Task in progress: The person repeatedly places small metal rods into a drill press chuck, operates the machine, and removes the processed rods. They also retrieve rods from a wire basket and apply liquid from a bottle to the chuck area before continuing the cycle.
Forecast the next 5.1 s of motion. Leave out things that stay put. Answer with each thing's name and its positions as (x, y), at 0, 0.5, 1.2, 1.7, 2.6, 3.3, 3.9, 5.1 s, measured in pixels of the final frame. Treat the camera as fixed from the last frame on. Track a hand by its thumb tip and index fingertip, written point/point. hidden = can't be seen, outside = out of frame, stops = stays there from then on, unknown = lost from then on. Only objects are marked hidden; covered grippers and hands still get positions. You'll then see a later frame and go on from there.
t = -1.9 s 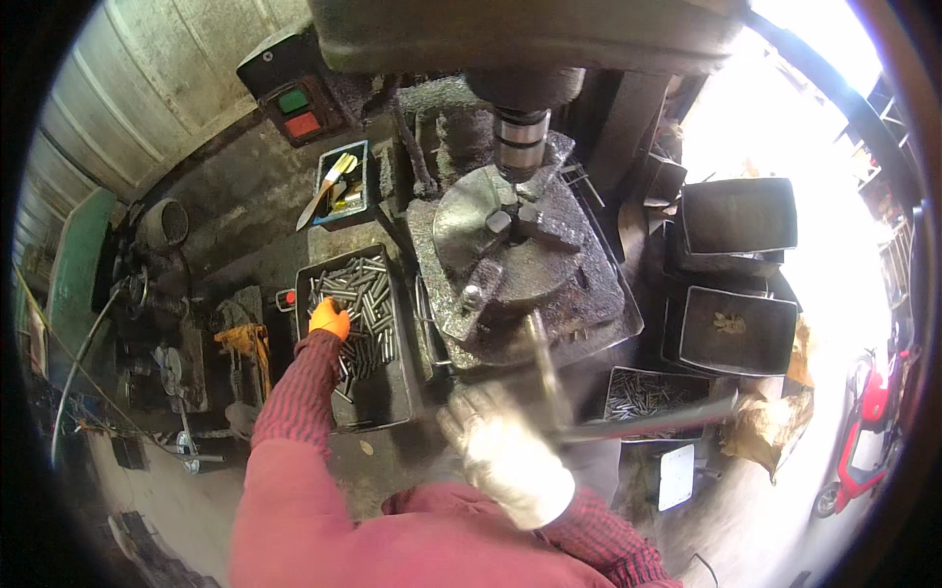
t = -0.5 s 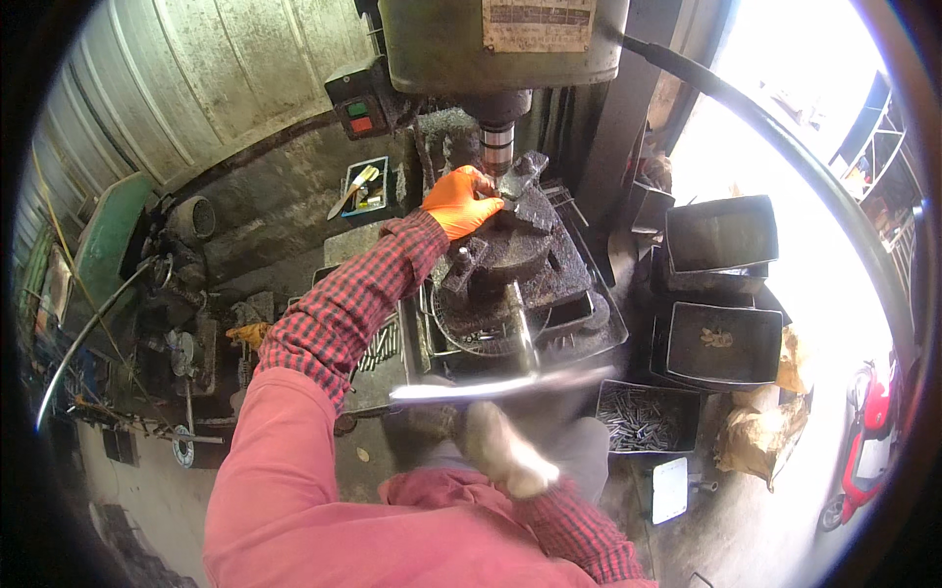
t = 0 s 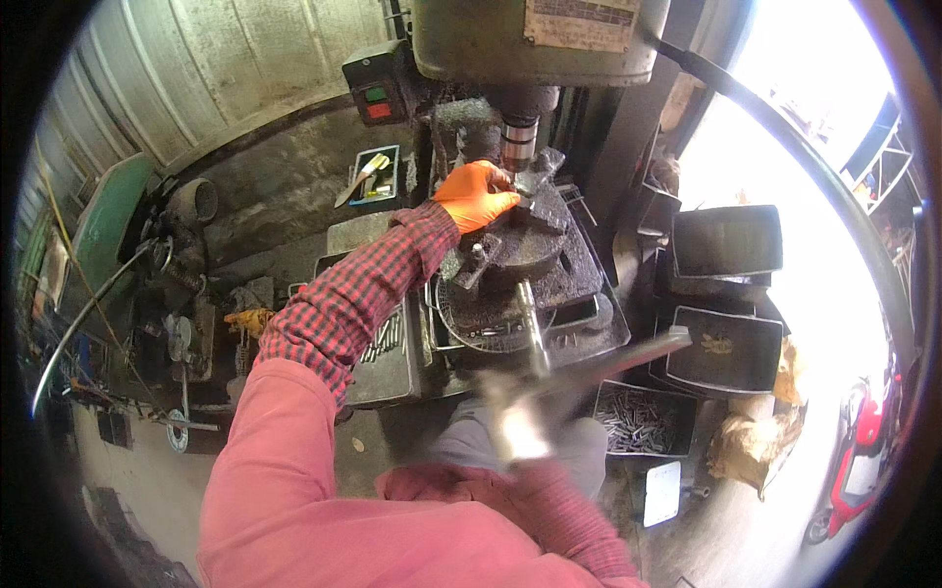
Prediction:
round wire basket: (497, 306) (497, 306) (497, 306) (497, 306) (497, 306) (497, 306) (497, 306) (471, 314)
left hand: (516, 199)/(507, 193) (514, 198)/(504, 183) (348, 362)/(353, 358) (379, 368)/(383, 359) (390, 390)/(415, 401) (402, 383)/(432, 391) (397, 380)/(428, 389) (435, 296)/(436, 302)
right hand: (480, 377)/(494, 357) (590, 340)/(615, 340) (628, 305)/(655, 325) (721, 365)/(747, 342) (619, 372)/(609, 364) (630, 385)/(620, 374) (597, 388)/(581, 377) (568, 275)/(557, 276)

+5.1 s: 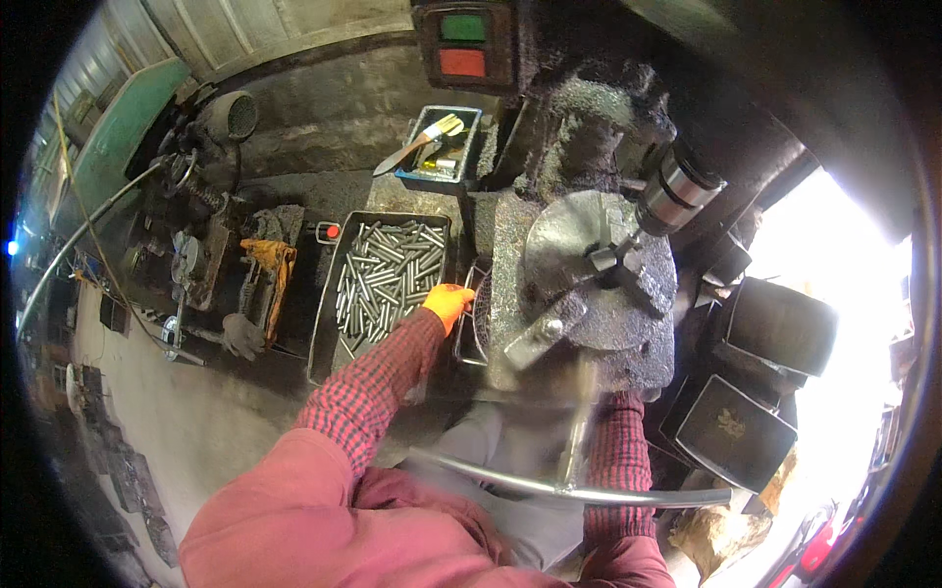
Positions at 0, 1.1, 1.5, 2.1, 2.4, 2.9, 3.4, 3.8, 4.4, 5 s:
round wire basket: (508, 326) (537, 412) (553, 459) (591, 517) (604, 496) (609, 480) (605, 461) (617, 461) stops
heap of shiny metal rods: hidden (529, 406) (546, 471) (587, 521) (606, 499) (612, 479) (608, 461) (619, 459) stops
left hand: (473, 292)/(473, 299) (441, 353)/(452, 373) (453, 390)/(466, 408) (544, 446)/(542, 452) (587, 431)/(578, 438) (605, 425)/(596, 431) (613, 416)/(607, 421) (618, 423)/(618, 397) (594, 478)/(596, 469) (599, 477)/(598, 469)
right hand: (627, 318)/(615, 314) (656, 423)/(651, 404) (666, 479)/(656, 458) (653, 560)/(652, 544) (633, 559)/(632, 542) (627, 541)/(621, 524) (607, 523)/(601, 508) (610, 507)/(603, 512) (620, 468)/(630, 454) (608, 475)/(614, 469)

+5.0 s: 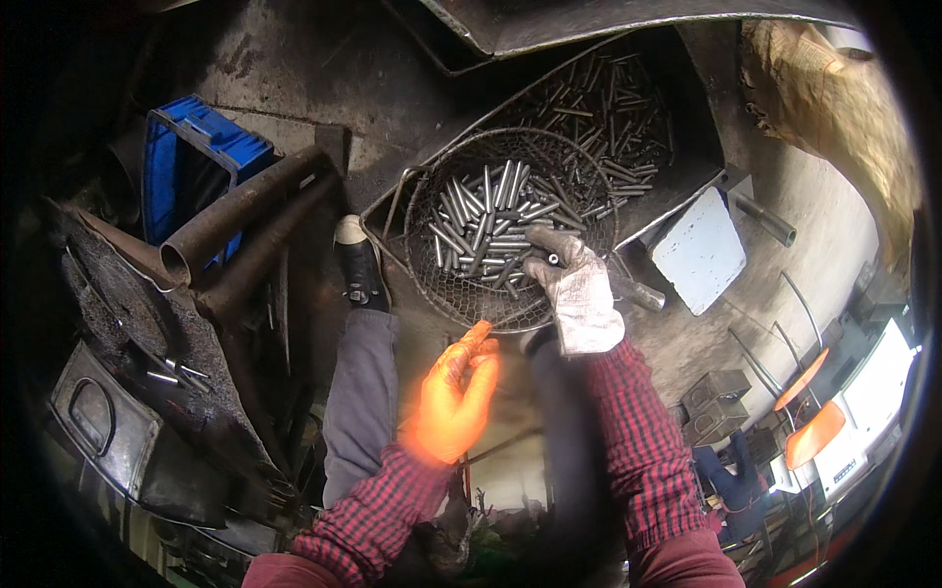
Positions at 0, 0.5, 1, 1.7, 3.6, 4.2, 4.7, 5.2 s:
small metal rod: (553, 259) (567, 263) (563, 263) (510, 215) hidden hidden hidden hidden
bunch of three metal rods: hidden hidden hidden hidden (516, 188) (529, 263) (533, 267) (539, 271)
left hand: (489, 365)/(480, 329) (484, 360)/(476, 324) (484, 356)/(477, 322) (489, 354)/(480, 321) (480, 349)/(472, 314) stops
right hand: (531, 267)/(534, 235) (547, 262)/(546, 234) (584, 244)/(558, 234) (508, 217)/(519, 201) (506, 207)/(512, 197) (507, 261)/(514, 243) (502, 273)/(510, 251) (504, 273)/(513, 252)

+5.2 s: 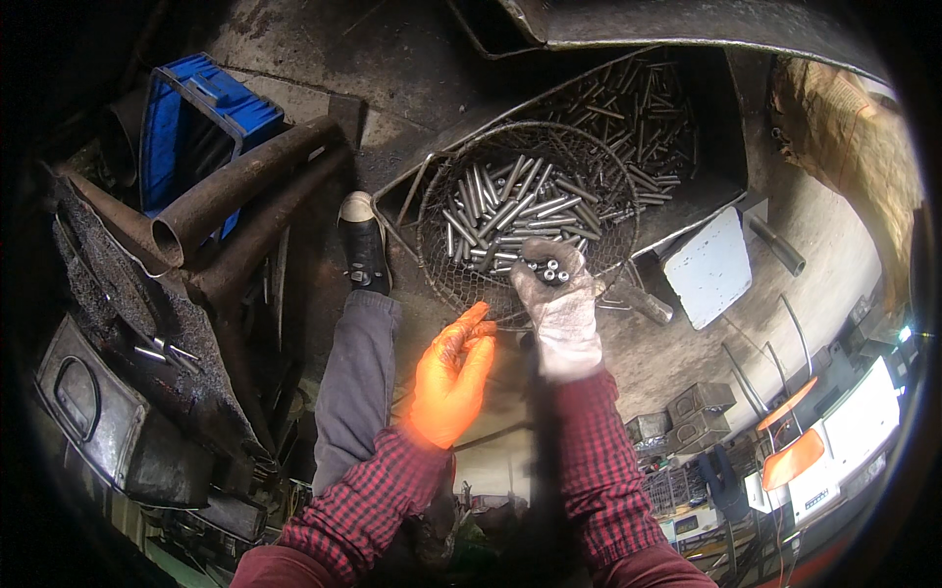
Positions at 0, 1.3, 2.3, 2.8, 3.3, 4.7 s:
round wire basket: (528, 225) (528, 225) (528, 225) (528, 225) (528, 226) (512, 282)
heap of shiny metal rods: (517, 215) (517, 215) (517, 215) (517, 215) (533, 228) (690, 267)
left hand: (484, 346)/(477, 310) (478, 339)/(474, 306) (481, 340)/(477, 310) (423, 312)/(396, 275) (408, 247)/(377, 214) (463, 172)/(445, 141)
right hand: (518, 269)/(530, 250) (586, 253)/(555, 248) (593, 258)/(570, 241) (603, 276)/(621, 272) (628, 279)/(658, 261) (626, 303)/(603, 310)

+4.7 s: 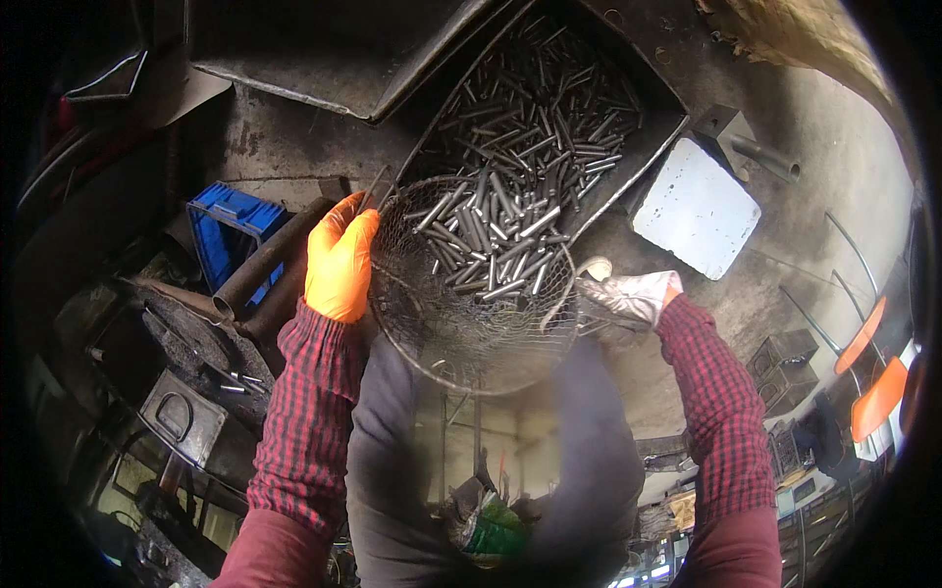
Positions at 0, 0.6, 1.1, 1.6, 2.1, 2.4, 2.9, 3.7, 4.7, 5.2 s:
round wire basket: (474, 284) (452, 321) (444, 332) (460, 372) (455, 511) (414, 582) outside outside (441, 567) outside
heap of shiny metal rods: (490, 235) (460, 245) (460, 245) hidden hidden hidden hidden hidden hidden hidden
left hand: (370, 221)/(367, 201) (337, 248)/(334, 225) (317, 274)/(315, 230) (350, 363)/(346, 337) (337, 528)/(323, 495) (345, 528)/(342, 518) (349, 536)/(338, 527) (300, 499)/(293, 490) (263, 388)/(265, 374) (278, 409)/(280, 395)
right hand: (603, 275)/(594, 286) (582, 323)/(563, 345) (586, 356)/(565, 327) (608, 398)/(592, 379) outside/(723, 539) unknown

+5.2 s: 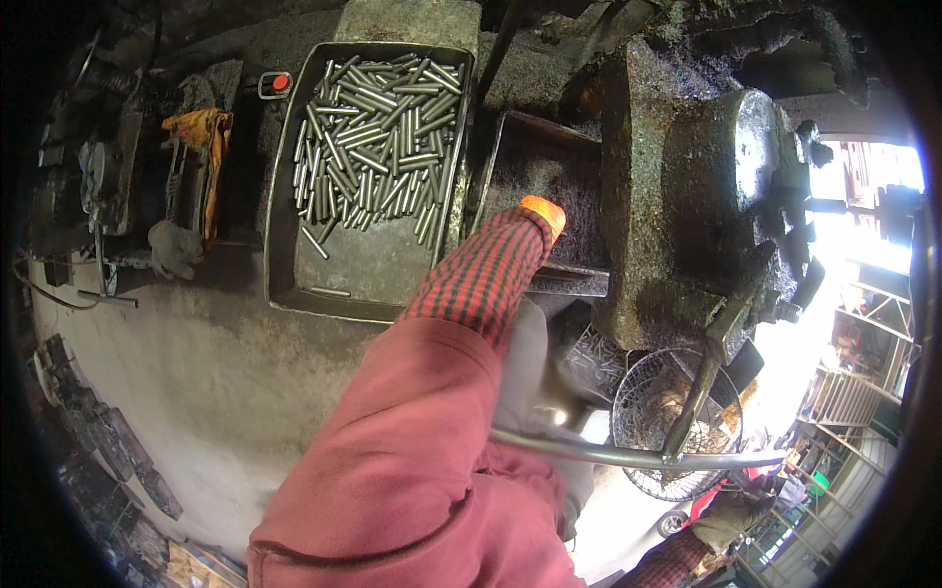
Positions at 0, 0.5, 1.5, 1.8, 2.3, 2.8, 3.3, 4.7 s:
round wire basket: (676, 423) (673, 425) (609, 230) (558, 194) (562, 214) (556, 204) (564, 196) (556, 196)
pair of metal rods: hidden hidden (480, 177) (456, 216) (432, 246) (433, 251) (451, 254) hidden
left hand: (549, 222)/(548, 220) (550, 229)/(552, 228) (488, 199)/(482, 175) (449, 226)/(455, 201) (441, 257)/(440, 228) (435, 256)/(436, 230) (427, 249)/(450, 237) (495, 202)/(480, 188)
right hand: (771, 494)/(768, 472) (773, 504)/(771, 481) (741, 324)/(732, 310) (704, 325)/(694, 312) (688, 328)/(675, 316) (690, 320)/(676, 308) (683, 312)/(668, 300) (584, 288)/(589, 278)

